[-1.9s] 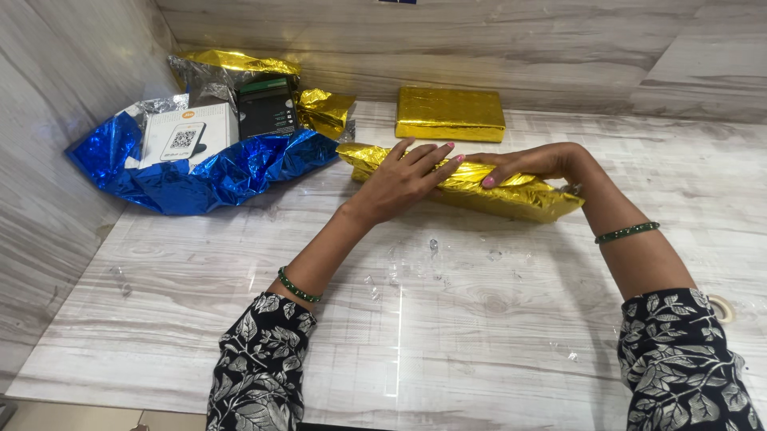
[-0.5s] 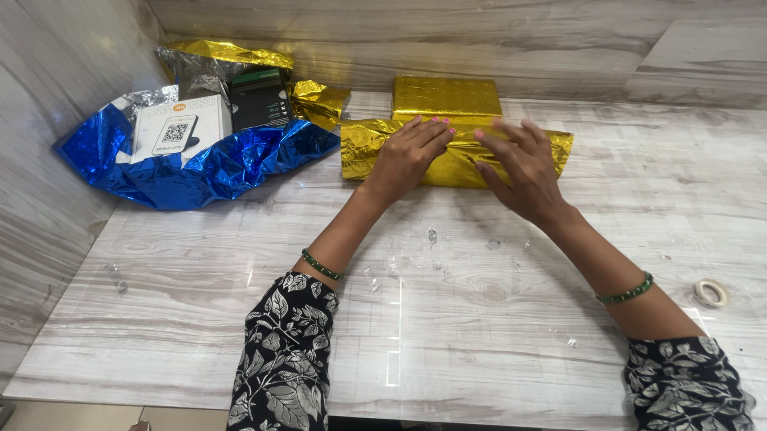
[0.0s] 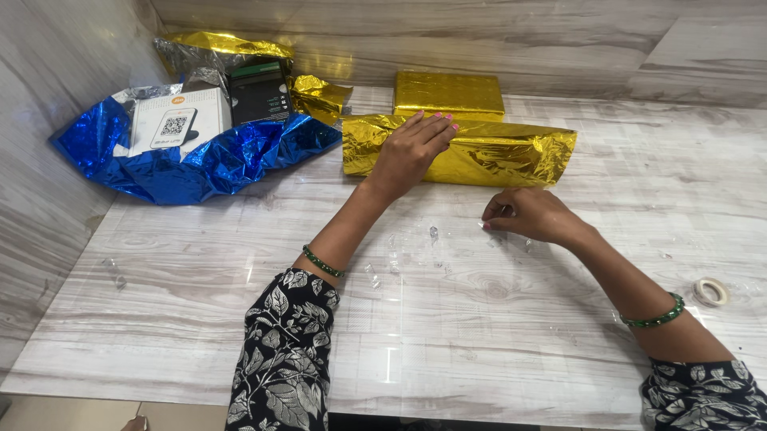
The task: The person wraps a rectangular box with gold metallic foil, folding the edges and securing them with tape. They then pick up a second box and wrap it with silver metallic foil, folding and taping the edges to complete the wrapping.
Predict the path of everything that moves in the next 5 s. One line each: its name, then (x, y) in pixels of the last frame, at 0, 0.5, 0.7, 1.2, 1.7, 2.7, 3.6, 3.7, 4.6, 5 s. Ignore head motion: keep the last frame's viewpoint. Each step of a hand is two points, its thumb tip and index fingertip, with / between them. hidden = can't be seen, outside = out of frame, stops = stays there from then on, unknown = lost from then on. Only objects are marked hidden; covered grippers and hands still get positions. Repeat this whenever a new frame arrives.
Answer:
small piece of clear tape: (482, 224) (478, 216) (477, 232) (484, 158) (468, 136) (464, 124) (471, 125) stops
left hand: (446, 143)/(455, 128) (445, 143)/(456, 128) (443, 143)/(455, 129) (445, 144)/(455, 129) (446, 143)/(455, 127) (464, 144)/(451, 126) (462, 143)/(451, 128) (462, 143)/(451, 128) (444, 147)/(452, 127) (441, 139)/(453, 114)
right hand: (490, 227)/(491, 223) (484, 221)/(482, 215) (486, 226)/(480, 228) (485, 168)/(489, 156) (475, 140)/(472, 109) (473, 123)/(467, 99) (486, 122)/(484, 118) (483, 123)/(481, 118) (473, 151)/(468, 149) (480, 196)/(474, 188)

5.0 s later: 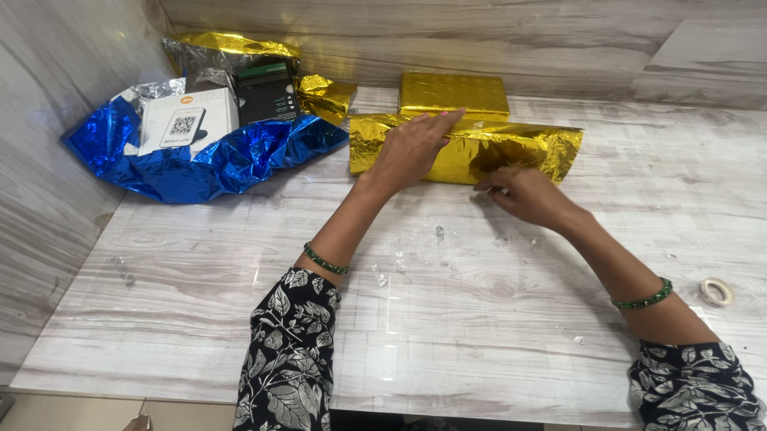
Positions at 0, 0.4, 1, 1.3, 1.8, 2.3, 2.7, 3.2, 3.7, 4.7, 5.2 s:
small piece of clear tape: hidden (468, 202) (466, 198) (465, 202) (472, 141) (433, 110) (426, 128) (420, 136) (420, 134) (412, 128) (412, 127)
left hand: (447, 137)/(460, 112) (442, 136)/(454, 116) (444, 133)/(455, 122) (445, 139)/(453, 129) (435, 141)/(455, 118) (429, 143)/(433, 94) (417, 143)/(418, 130) (416, 146)/(417, 129) (396, 144)/(401, 118) (413, 136)/(401, 118) (414, 139)/(400, 120)
right hand: (486, 195)/(479, 187) (471, 203)/(471, 197) (471, 200)/(469, 195) (474, 212)/(465, 196) (480, 158)/(467, 123) (441, 117)/(431, 81) (433, 130)/(423, 94) (424, 141)/(408, 97) (425, 138)/(406, 97) (417, 120)/(412, 88) (416, 121)/(421, 88)

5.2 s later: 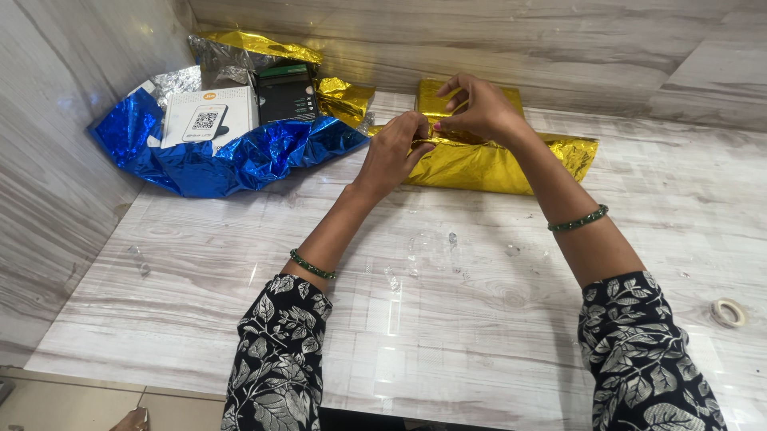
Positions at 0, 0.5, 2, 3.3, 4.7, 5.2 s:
long box in crinkled gold foil: (481, 163) (478, 162) (472, 165) (431, 144) (415, 160) (416, 164)
left hand: (434, 146)/(422, 127) (429, 157)/(423, 130) (407, 171)/(418, 100) (431, 155)/(435, 161) (410, 166)/(405, 173) (399, 186)/(390, 160)
right hand: (437, 129)/(444, 96) (447, 114)/(449, 96) (529, 193)/(539, 155) (530, 172)/(535, 139) (474, 235)/(468, 233) (455, 265)/(440, 251)

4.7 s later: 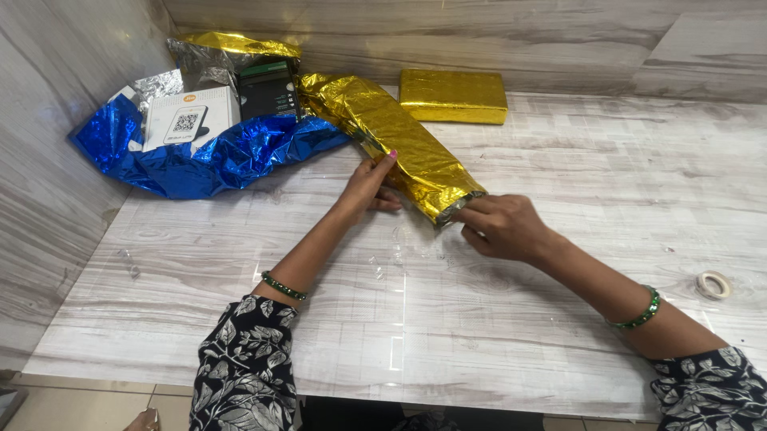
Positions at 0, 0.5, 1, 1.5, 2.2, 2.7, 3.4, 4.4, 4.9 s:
left hand: (394, 154)/(391, 162) (383, 175)/(373, 149) (386, 198)/(400, 173) (402, 210)/(414, 204) (396, 205)/(407, 205) (400, 213)/(409, 215) (394, 216)/(411, 196) (405, 214)/(409, 194) (411, 201)/(416, 183)
right hand: (462, 220)/(456, 218) (443, 252)/(428, 238) (449, 244)/(446, 245) (439, 232)/(435, 189) (447, 240)/(458, 238) (434, 244)/(431, 212) (427, 255)/(417, 215) (435, 243)/(427, 214) (433, 223)/(442, 195)

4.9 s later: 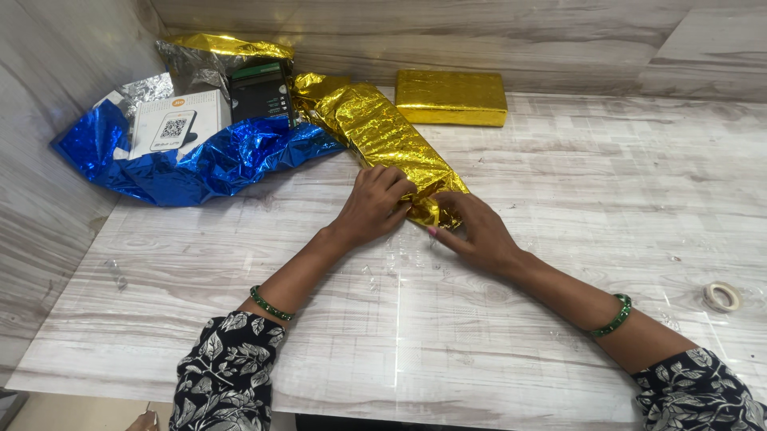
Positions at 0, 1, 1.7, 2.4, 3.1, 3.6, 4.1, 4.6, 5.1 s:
left hand: (409, 207)/(413, 189) (416, 200)/(423, 178) (418, 205)/(440, 188) (422, 204)/(436, 194) (425, 205)/(437, 193) (425, 205)/(439, 195) (427, 206)/(438, 197) (421, 197)/(452, 182) (423, 199)/(435, 191)
right hand: (431, 230)/(440, 201) (451, 202)/(461, 186) (459, 200)/(476, 175) (452, 212)/(456, 207) (461, 199)/(467, 196) (457, 196)/(479, 194) (460, 203)/(454, 192) (449, 229)/(445, 228) (456, 208)/(451, 188)

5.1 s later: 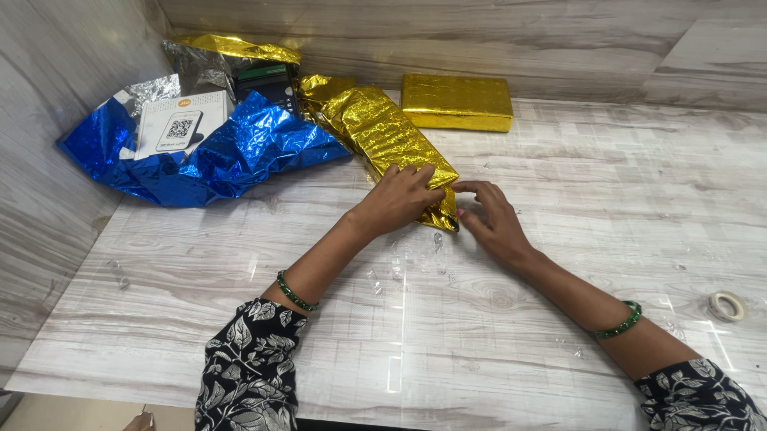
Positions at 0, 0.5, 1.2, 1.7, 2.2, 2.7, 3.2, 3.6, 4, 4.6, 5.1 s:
left hand: (427, 203)/(439, 196) (424, 199)/(439, 199) (427, 205)/(433, 200) (427, 204)/(429, 202) (428, 201)/(430, 201) (429, 203)/(428, 201) (432, 204)/(431, 202) (431, 204)/(435, 191) (440, 212)/(428, 169) (429, 186)/(428, 175) (426, 180)/(415, 180)
right hand: (461, 213)/(456, 193) (456, 216)/(450, 204) (472, 214)/(460, 202) (460, 235)/(441, 210) (450, 227)/(445, 217) (449, 231)/(448, 222) (452, 230)/(446, 206) (457, 225)/(450, 214) (442, 182)/(434, 181) (423, 160)/(420, 154) (430, 175)/(432, 169)

